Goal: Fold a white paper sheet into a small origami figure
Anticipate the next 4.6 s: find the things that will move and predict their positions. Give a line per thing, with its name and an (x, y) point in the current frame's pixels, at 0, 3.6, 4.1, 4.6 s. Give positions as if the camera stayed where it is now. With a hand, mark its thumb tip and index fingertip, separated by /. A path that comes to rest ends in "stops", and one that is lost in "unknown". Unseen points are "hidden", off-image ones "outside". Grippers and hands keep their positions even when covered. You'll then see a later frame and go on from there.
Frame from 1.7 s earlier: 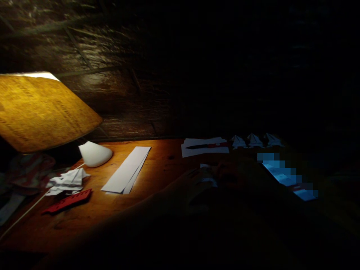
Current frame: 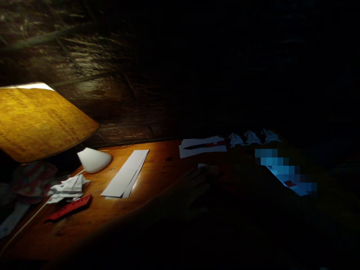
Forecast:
left hand: (209, 210)/(218, 184) (208, 213)/(213, 187) (208, 215)/(212, 186) (206, 217)/(211, 185)

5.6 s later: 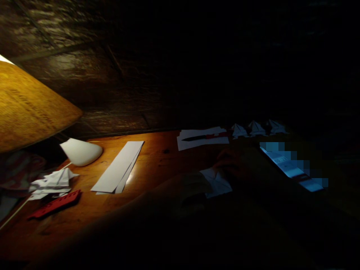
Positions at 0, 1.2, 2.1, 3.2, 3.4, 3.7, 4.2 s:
small folded white paper: (216, 182) (212, 183) (210, 177) stops
left hand: (203, 210)/(214, 196) (205, 209)/(211, 187) (204, 206)/(213, 173) (204, 204)/(213, 174) stops
right hand: (223, 166)/(213, 168) (216, 173)/(211, 169) (217, 169)/(217, 169) (221, 170)/(218, 174) (223, 171)/(219, 175) (223, 174)/(221, 178) (224, 174)/(222, 178)

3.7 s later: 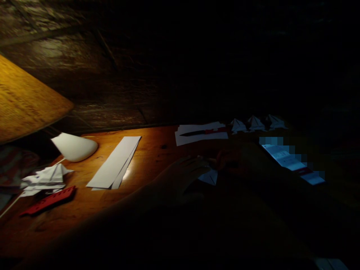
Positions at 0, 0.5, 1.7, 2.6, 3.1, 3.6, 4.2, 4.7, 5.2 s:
left hand: (202, 198)/(211, 170) (201, 198)/(210, 171) (200, 191)/(212, 170) (202, 193)/(211, 170) (202, 193)/(211, 170) (203, 194)/(212, 169) (202, 191)/(209, 169) (203, 190)/(209, 168) (201, 185)/(210, 170)
right hand: (222, 169)/(220, 174) (223, 170)/(220, 173) (218, 168)/(218, 173) (220, 171)/(216, 172) (218, 173)/(213, 170) (218, 169)/(213, 170) (218, 171)/(214, 173) stops

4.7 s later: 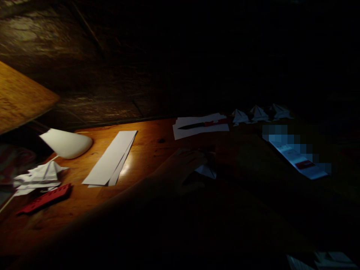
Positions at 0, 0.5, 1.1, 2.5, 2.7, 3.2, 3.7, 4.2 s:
left hand: (203, 185)/(209, 161) (201, 179)/(210, 164) (201, 180)/(210, 166) (207, 192)/(215, 166) (207, 191)/(212, 167) (204, 195)/(214, 163) (205, 194)/(213, 163) (202, 194)/(208, 166)
right hand: (219, 166)/(213, 165) (221, 166)/(214, 168) (224, 166)/(220, 169) (230, 171)/(216, 170) (235, 171)/(218, 172) (242, 172)/(218, 170) (241, 169)/(221, 168) (234, 171)/(225, 173)

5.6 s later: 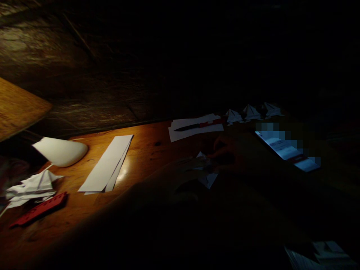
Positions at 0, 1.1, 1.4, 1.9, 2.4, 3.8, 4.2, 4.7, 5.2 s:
left hand: (199, 202)/(212, 173) (194, 169)/(197, 163) (195, 168)/(198, 163) (197, 169)/(199, 165) (198, 169)/(199, 169) (195, 173)/(198, 170) (195, 172)/(199, 171) (195, 172)/(197, 174) (199, 174)/(204, 167)
right hand: (213, 170)/(209, 159) (214, 179)/(203, 165) (214, 181)/(204, 167) (211, 171)/(204, 167) (213, 170)/(205, 169) (214, 172)/(207, 172) (215, 171)/(206, 172) (215, 170)/(202, 171) (213, 169)/(205, 168)

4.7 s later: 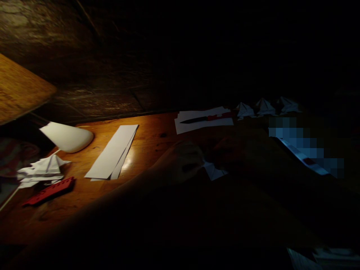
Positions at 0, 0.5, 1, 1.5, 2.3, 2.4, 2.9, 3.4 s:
left hand: (201, 165)/(203, 168) (205, 168)/(211, 161) (208, 163)/(207, 165) (208, 164)/(209, 164) (205, 165)/(209, 163) (206, 165)/(209, 163) (201, 165)/(210, 164) (202, 165)/(207, 164)

